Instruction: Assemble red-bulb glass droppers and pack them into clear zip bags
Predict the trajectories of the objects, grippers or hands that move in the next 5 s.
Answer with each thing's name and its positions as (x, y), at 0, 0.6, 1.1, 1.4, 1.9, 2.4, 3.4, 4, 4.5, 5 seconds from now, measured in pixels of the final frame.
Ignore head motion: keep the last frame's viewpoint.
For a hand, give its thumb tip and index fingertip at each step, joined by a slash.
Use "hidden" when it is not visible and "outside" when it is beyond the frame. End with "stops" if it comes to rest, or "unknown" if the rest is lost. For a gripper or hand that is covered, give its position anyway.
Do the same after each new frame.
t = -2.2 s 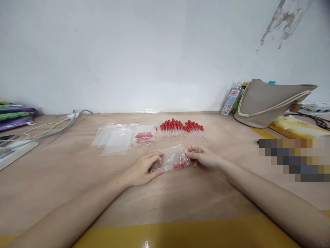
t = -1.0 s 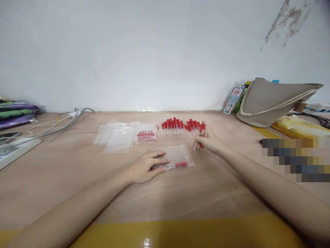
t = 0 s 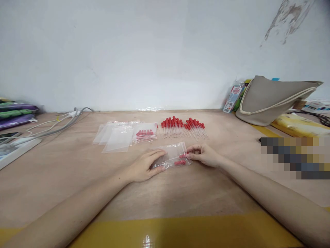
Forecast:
red-bulb glass dropper: hidden hidden hidden hidden (197, 134) (193, 143) (176, 157) (173, 157) stops
right hand: (186, 157)/(184, 153) (188, 153)/(185, 150) (189, 132)/(191, 133) (186, 130)/(189, 131) (193, 132)/(196, 123) (191, 140)/(198, 134) (183, 154)/(186, 150) (186, 146)/(188, 150) (186, 132)/(186, 129) (189, 128)/(190, 121)

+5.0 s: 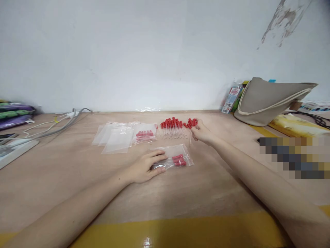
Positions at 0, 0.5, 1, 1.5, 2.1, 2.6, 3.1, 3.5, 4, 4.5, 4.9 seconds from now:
clear zip bag: (173, 157) (173, 157) (172, 157) (172, 156) (172, 156) (173, 157) (172, 156) (172, 157) (173, 156) (178, 147) (158, 125)
red-bulb glass dropper: (192, 132) (192, 143) (176, 154) (172, 155) (172, 155) (172, 155) hidden hidden hidden hidden hidden
red-bulb glass dropper: hidden hidden hidden hidden (192, 124) (194, 138) (182, 146) (173, 150) (170, 152) hidden hidden
right hand: (189, 129)/(189, 122) (193, 139)/(198, 137) (184, 153)/(182, 152) (194, 137)/(193, 137) (191, 125)/(192, 128) (188, 142)/(198, 128) (184, 148)/(188, 145) (179, 149)/(177, 149) (183, 142)/(183, 143) (186, 136)/(184, 137) (164, 123)/(166, 122)

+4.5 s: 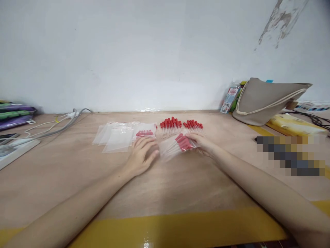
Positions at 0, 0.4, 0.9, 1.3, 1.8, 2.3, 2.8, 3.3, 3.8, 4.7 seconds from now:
clear zip bag: (176, 145) (157, 124) (144, 131) stops
clear zip bag: (119, 139) (118, 139) (116, 135) (163, 152) (168, 159) stops
red-bulb glass dropper: hidden hidden hidden hidden hidden (192, 138) (190, 144) (185, 152) (182, 158) (175, 163)
left hand: (156, 151)/(159, 144) (126, 137)/(119, 133) (115, 133)/(117, 135) (158, 155)/(166, 148) (163, 168)/(169, 157) (165, 169)/(172, 158) (165, 168)/(172, 154) (166, 170)/(174, 154) (163, 168)/(170, 161) (166, 170)/(172, 158)
right hand: (185, 135)/(183, 137) (163, 123)/(165, 122) (163, 140)/(166, 143) (179, 129)/(179, 130) (174, 128)/(174, 127) (190, 143)/(196, 126) (189, 141)/(195, 139) (187, 154)/(184, 151) (185, 160)/(188, 156) (184, 158)/(186, 160)

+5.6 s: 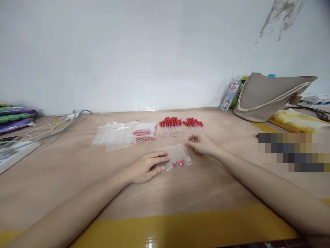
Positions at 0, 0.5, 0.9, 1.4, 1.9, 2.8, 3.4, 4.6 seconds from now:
red-bulb glass dropper: hidden hidden (182, 126) (197, 141) (184, 151) (175, 159) (173, 161) (173, 161)
right hand: (186, 143)/(188, 143) (178, 126)/(178, 126) (182, 126)/(181, 126) (191, 142)/(202, 128) (188, 147)/(193, 144) (182, 158)/(187, 157) (189, 139)/(188, 138) unknown

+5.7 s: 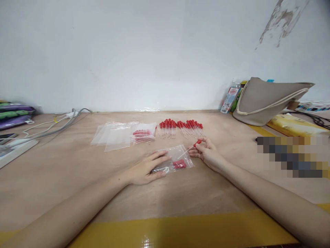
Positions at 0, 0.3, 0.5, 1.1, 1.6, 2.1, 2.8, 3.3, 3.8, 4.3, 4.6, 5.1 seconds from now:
red-bulb glass dropper: (191, 147) (185, 153) (178, 157) (171, 159) (172, 160) (173, 160) hidden hidden hidden hidden hidden hidden
red-bulb glass dropper: hidden hidden hidden hidden hidden (192, 130) (187, 148) (178, 154) (173, 155) (170, 157) stops
red-bulb glass dropper: hidden hidden hidden hidden hidden hidden hidden hidden hidden hidden (185, 125) (193, 142)
right hand: (193, 144)/(198, 141) (188, 154)/(191, 151) (184, 156)/(187, 154) (185, 146)/(184, 146) (182, 129)/(183, 126) (190, 131)/(196, 120) (193, 140)/(193, 139) (184, 153)/(182, 153) (181, 152)/(181, 153) (180, 129)/(182, 125) (185, 127)/(186, 119) (192, 140)/(198, 136)

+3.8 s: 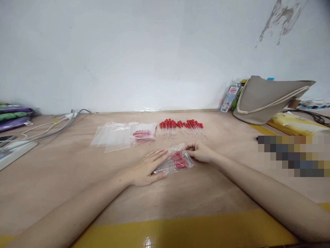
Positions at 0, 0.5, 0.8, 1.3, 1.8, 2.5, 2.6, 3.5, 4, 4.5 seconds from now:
clear zip bag: (174, 158) (175, 159) (174, 160) (176, 160) (174, 159) (173, 160) (174, 158) (179, 134) (141, 130) (140, 132)
clear zip bag: (118, 138) (118, 138) (118, 138) (118, 138) (118, 138) (118, 138) (118, 138) (118, 138) (115, 134) (131, 142)
red-bulb glass dropper: hidden hidden (185, 125) (193, 142) (181, 149) (171, 154) (170, 154) hidden hidden hidden
left hand: (165, 176)/(171, 153) (165, 176)/(169, 156) (166, 176)/(169, 160) (166, 176)/(169, 158) (166, 176)/(170, 153) (166, 175)/(171, 153) (166, 175)/(171, 155) (130, 135)/(130, 129) (121, 138)/(120, 138) unknown
right hand: (181, 152)/(182, 153) (180, 128)/(182, 125) (185, 127)/(186, 119) (192, 140)/(198, 136) (185, 147)/(187, 147) (178, 150)/(180, 150) (182, 145)/(183, 147) (190, 132)/(187, 129) (147, 129)/(149, 125) (156, 125)/(155, 128)

